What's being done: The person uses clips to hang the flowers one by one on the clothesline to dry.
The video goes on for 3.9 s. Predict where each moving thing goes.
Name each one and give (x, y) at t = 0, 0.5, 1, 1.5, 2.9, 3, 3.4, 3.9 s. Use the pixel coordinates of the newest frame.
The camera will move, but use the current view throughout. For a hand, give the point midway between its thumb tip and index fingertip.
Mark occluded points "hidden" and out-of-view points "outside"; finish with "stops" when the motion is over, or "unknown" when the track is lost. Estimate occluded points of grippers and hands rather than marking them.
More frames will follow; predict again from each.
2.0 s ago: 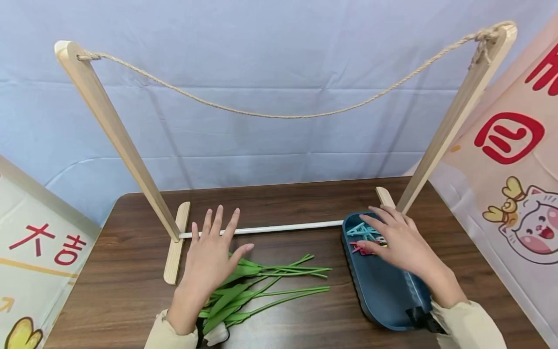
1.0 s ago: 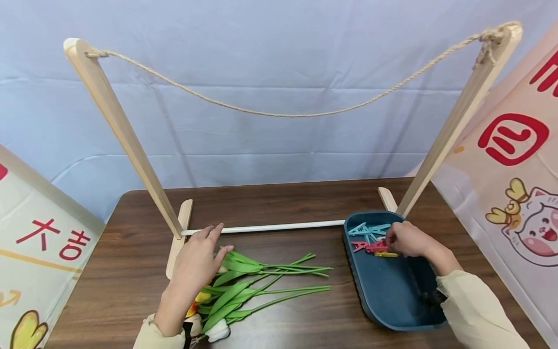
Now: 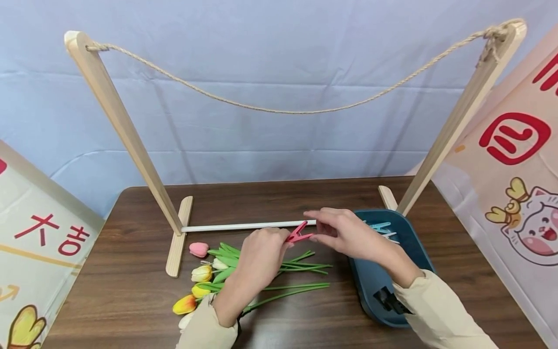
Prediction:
red clothespin: (299, 234) (320, 235) (336, 243) (341, 242) (288, 174) (278, 165) (247, 120) (240, 89)
yellow-orange tulip: (225, 273) (225, 273) (255, 268) (255, 264) (219, 163) (219, 161) (216, 154) (215, 152)
left hand: (298, 244) (277, 249) (279, 260) (275, 257) (225, 177) (226, 175) (224, 170) (224, 168)
right hand: (314, 230) (334, 235) (350, 244) (355, 243) (302, 174) (294, 165) (265, 118) (259, 86)

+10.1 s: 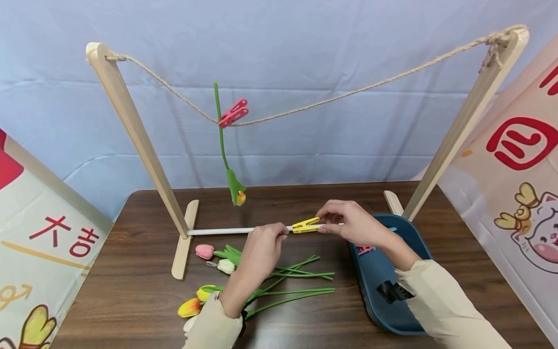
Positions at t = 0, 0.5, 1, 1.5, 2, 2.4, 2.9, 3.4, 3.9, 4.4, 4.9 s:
yellow clothespin: (306, 226) (316, 226) (322, 223) (337, 214) (344, 203) (336, 205) (320, 191) (292, 159) (270, 117) (263, 117) (255, 124)
white tulip: (275, 274) (269, 272) (268, 272) (268, 269) (266, 231) (265, 192) (260, 178) (256, 170) (251, 167) (248, 167) (246, 167)
left hand: (294, 234) (280, 265) (279, 268) (277, 266) (269, 232) (268, 200) (263, 186) (260, 180) (256, 178) (252, 178) (251, 177)
right hand: (324, 226) (333, 225) (340, 222) (355, 211) (361, 203) (353, 203) (336, 190) (311, 157) (292, 112) (287, 111) (276, 120)

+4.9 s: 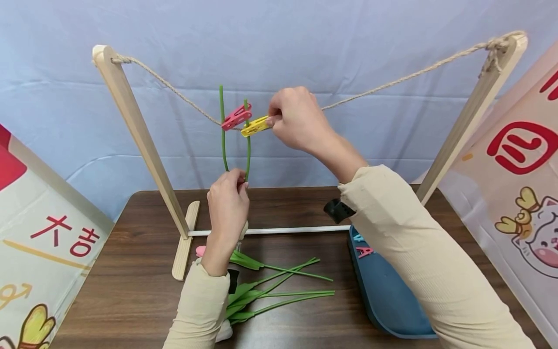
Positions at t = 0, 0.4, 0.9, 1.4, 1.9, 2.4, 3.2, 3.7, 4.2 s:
light blue clothespin: (359, 238) (359, 238) (359, 238) (359, 238) (359, 238) (359, 238) (366, 230) (326, 221) (304, 225)
left hand: (253, 179) (253, 179) (253, 179) (255, 188) (263, 201) (268, 212) (272, 224) (297, 230) (303, 231)
right hand: (278, 122) (279, 121) (293, 156) (321, 186) (362, 213) (382, 234) (384, 232) (344, 221) (322, 221)

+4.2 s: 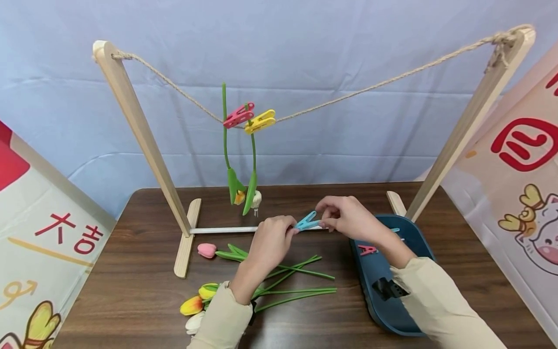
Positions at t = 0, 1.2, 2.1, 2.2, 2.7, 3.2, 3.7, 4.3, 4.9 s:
light blue clothespin: (308, 223) (329, 234) (347, 227) (347, 226) (344, 223) (336, 203) (320, 176) (299, 119) (290, 117)
pink tulip: (242, 256) (262, 263) (270, 234) (272, 229) (273, 199) (274, 186) (273, 182) (272, 182) (271, 178)
left hand: (305, 229) (283, 254) (279, 233) (280, 227) (281, 198) (280, 187) (280, 182) (279, 181) (279, 174)
right hand: (324, 219) (344, 232) (362, 225) (362, 225) (359, 222) (353, 201) (338, 171) (322, 116) (311, 111)

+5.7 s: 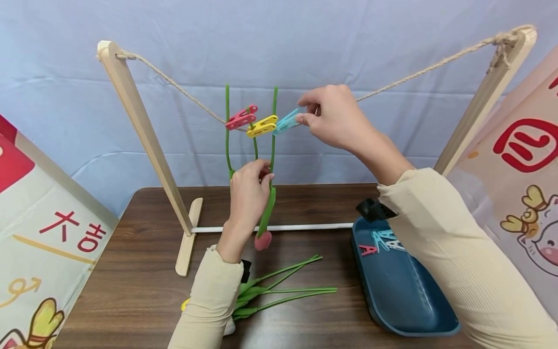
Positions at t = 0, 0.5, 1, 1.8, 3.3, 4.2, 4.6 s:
pink tulip: (272, 171) (271, 170) (274, 159) stops
red clothespin: (369, 250) (369, 250) (369, 250) (369, 250) (367, 221) (305, 228) (304, 229)
left hand: (280, 168) (277, 170) (275, 176) (278, 201) (286, 225) (304, 237) (299, 237)
right hand: (304, 115) (317, 140) (338, 176) (371, 227) (378, 216) (316, 222) (317, 228)

